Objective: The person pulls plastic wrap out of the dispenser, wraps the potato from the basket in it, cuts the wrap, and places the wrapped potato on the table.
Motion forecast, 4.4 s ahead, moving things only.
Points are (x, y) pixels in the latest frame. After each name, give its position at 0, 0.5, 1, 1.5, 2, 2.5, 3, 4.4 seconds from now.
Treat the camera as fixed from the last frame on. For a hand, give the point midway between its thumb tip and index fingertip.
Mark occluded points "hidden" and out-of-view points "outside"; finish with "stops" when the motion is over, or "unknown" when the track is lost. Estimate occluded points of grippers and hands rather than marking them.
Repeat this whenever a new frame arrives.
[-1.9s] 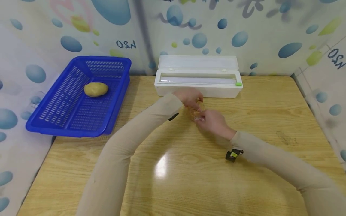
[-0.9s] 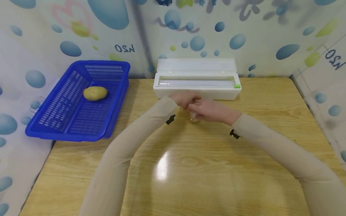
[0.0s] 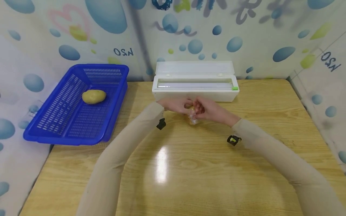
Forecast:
right hand: (191, 113) (195, 108) (195, 111) (196, 111) (197, 112) (197, 112) (198, 118) (200, 136)

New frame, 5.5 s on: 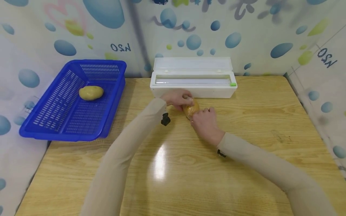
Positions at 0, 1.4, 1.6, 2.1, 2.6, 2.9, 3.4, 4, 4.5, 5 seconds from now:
right hand: (193, 122) (188, 122) (184, 120) (197, 121) (196, 123) (193, 119) (190, 117) (186, 114) (191, 114) (189, 113)

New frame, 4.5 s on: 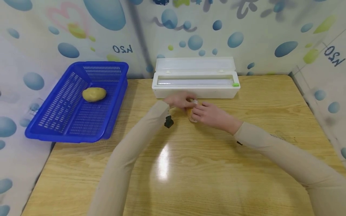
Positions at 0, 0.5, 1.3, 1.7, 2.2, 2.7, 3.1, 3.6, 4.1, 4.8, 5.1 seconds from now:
left hand: (194, 105) (193, 102) (191, 105) (191, 106) (190, 108) (190, 110) stops
right hand: (193, 115) (191, 114) (193, 114) (194, 113) (199, 116) (200, 119) (199, 122) (189, 107) (189, 108) (189, 109) (193, 112)

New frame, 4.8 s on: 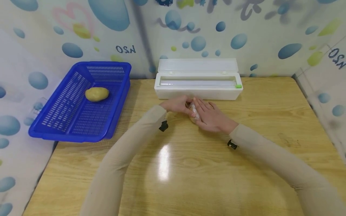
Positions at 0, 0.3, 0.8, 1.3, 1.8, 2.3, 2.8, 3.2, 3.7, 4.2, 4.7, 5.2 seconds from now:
left hand: (193, 112) (191, 112) (189, 114) (191, 108) (190, 115) (188, 115) (187, 117) (189, 115) (187, 117) (187, 118) stops
right hand: (191, 110) (195, 113) (195, 115) (193, 112) (191, 117) (190, 116) (194, 119) (192, 115) (193, 116) (196, 116) (193, 117) (193, 117)

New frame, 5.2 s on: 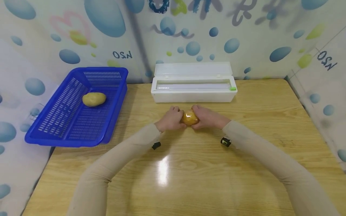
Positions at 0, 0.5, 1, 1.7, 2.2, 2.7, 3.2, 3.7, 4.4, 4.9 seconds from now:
potato in clear plastic wrap: (190, 118) (189, 117) (205, 113) (249, 104) (256, 95) (254, 97) (257, 96) stops
left hand: (181, 121) (180, 118) (166, 110) (160, 108) (159, 108) (159, 106) (160, 91) (160, 92) (159, 88) (158, 83)
right hand: (189, 120) (188, 117) (202, 113) (247, 104) (255, 96) (252, 95) (230, 88) (222, 92) (221, 90) (221, 84)

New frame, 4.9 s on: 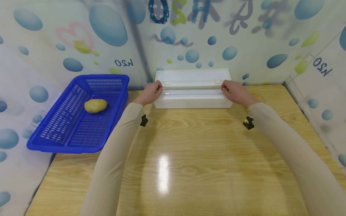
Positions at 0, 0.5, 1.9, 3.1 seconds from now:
clear plastic wrap sheet: (192, 91) (192, 87) (192, 72) (194, 53)
left hand: (159, 89) (158, 85) (155, 61) (149, 29)
right hand: (220, 90) (220, 83) (223, 60) (229, 37)

